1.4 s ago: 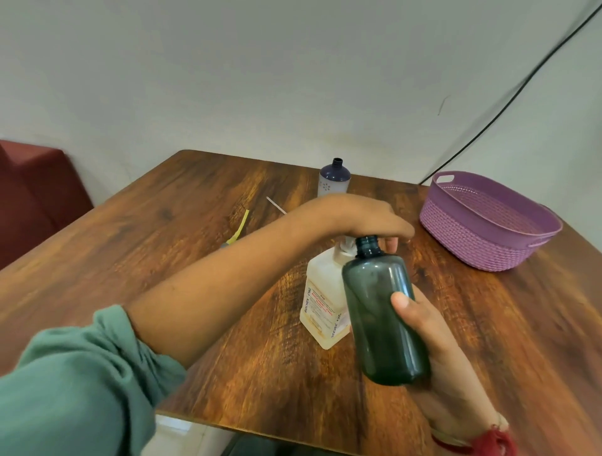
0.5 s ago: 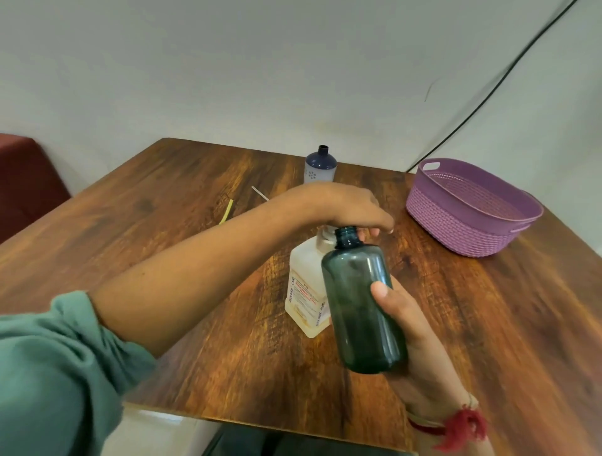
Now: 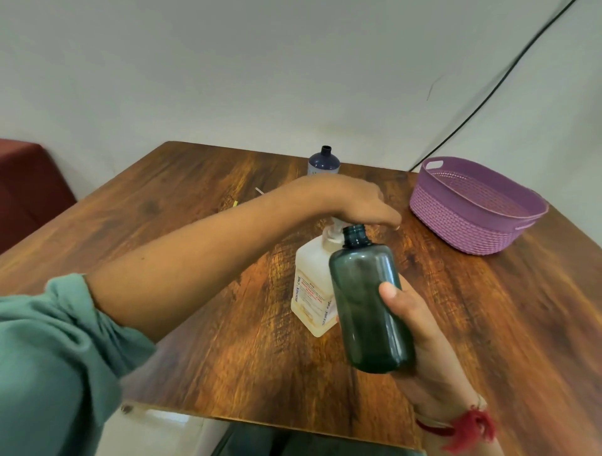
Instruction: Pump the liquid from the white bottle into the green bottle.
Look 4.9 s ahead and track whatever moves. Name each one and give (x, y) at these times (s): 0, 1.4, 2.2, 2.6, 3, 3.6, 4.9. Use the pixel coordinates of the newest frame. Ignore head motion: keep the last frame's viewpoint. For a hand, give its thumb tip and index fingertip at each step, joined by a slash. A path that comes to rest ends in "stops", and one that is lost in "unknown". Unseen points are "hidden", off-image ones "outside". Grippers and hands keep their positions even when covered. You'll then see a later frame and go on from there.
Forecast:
left hand: (402, 219)/(377, 227) (405, 223)/(388, 221) (401, 212)/(386, 218) (401, 212)/(384, 222) (399, 213)/(383, 225) (399, 211)/(382, 222) (392, 217)/(382, 230)

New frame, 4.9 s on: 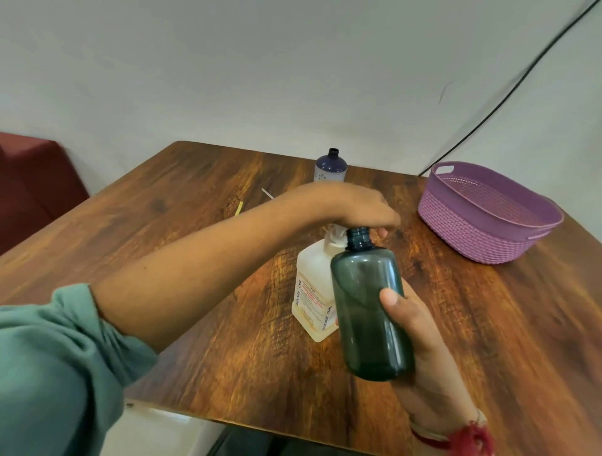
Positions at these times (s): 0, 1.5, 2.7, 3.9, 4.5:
left hand: (398, 222)/(387, 234) (394, 227)/(382, 253) (403, 220)/(384, 234) (399, 220)/(382, 231) (392, 215)/(388, 234)

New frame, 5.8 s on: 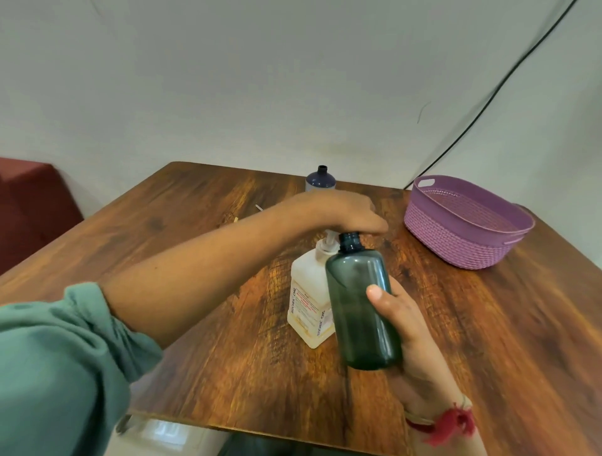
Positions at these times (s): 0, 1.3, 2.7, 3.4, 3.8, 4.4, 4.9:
dark green translucent bottle: (362, 305) (362, 309) (357, 310) (357, 316) (362, 321) (363, 306) (362, 307)
left hand: (385, 223)/(367, 235) (383, 227)/(373, 238) (381, 230)/(374, 249) stops
right hand: (365, 299)/(343, 272) (368, 304)/(343, 278) (362, 305)/(337, 277) (364, 316)/(336, 284) (377, 327)/(341, 291) (379, 307)/(343, 274) (373, 300)/(339, 274)

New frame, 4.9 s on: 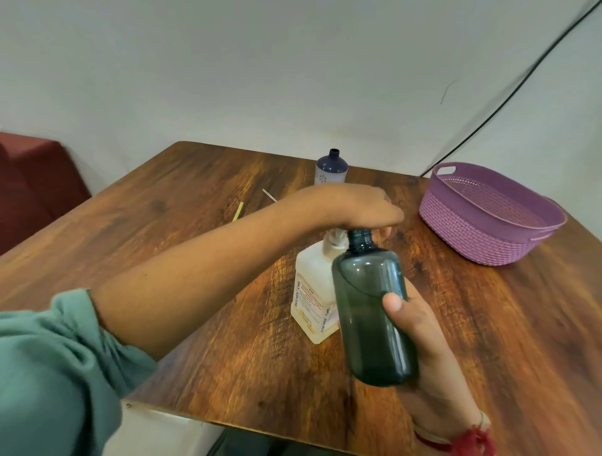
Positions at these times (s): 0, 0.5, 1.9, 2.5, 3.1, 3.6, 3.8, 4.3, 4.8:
left hand: (399, 218)/(387, 239) (391, 220)/(386, 236) (393, 214)/(383, 231) stops
right hand: (388, 308)/(348, 271) (384, 314)/(347, 273) (396, 312)/(351, 274) (389, 313)/(347, 274) (395, 320)/(350, 275) (390, 310)/(344, 268) (379, 312)/(343, 272) (382, 307)/(346, 268) (381, 306)/(346, 267)

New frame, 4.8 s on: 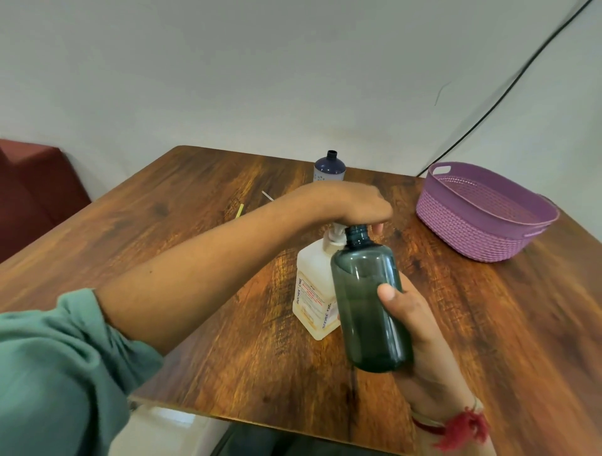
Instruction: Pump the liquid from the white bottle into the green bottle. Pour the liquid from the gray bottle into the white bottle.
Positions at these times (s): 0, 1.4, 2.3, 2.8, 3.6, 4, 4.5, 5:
dark green translucent bottle: (370, 304) (366, 311) (396, 321) (403, 284) (411, 257) stops
white pump bottle: (317, 288) (315, 296) (331, 289) (322, 285) (308, 284) (305, 281) (311, 272) (316, 273)
left hand: (388, 214)/(382, 235) (366, 138)/(380, 162) (356, 294)/(324, 235) (338, 292)/(319, 235) (321, 294)/(305, 239) (321, 299)/(301, 242) (318, 289)/(311, 243) (330, 292)/(324, 241)
right hand: (382, 297)/(348, 264) (365, 316)/(363, 279) (372, 336)/(401, 288) (379, 288)/(418, 260) (387, 259)/(427, 239) (385, 262)/(454, 227) (311, 259)/(366, 197) (296, 240)/(317, 202)

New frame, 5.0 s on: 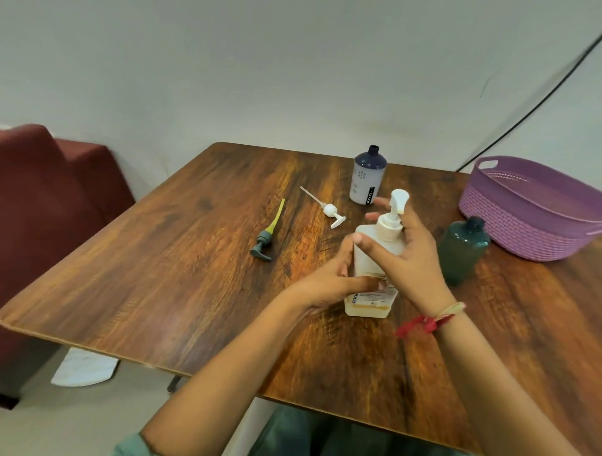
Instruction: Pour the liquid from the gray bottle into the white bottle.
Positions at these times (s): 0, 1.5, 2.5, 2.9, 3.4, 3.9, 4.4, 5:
white pump bottle: (376, 266) (393, 234) (402, 259) (403, 287) (403, 294) (415, 292) (413, 288) (425, 291)
gray bottle with navy top: (367, 177) (368, 176) (320, 272) (322, 297) (342, 301) (345, 274) (342, 246) (365, 244)
left hand: (382, 286)/(377, 235) (395, 174)/(359, 148) (353, 275)/(317, 229) (357, 302)/(316, 249) (387, 319)/(321, 256) (391, 294)/(337, 236) (388, 269)/(342, 209) (415, 275)/(369, 207)
right hand: (355, 233)/(374, 196) (398, 208)/(406, 213) (398, 216)/(407, 218) (398, 231)/(407, 228) (395, 236)/(408, 218) (433, 195)/(417, 191) (421, 191)/(422, 206) (433, 192)/(425, 216)

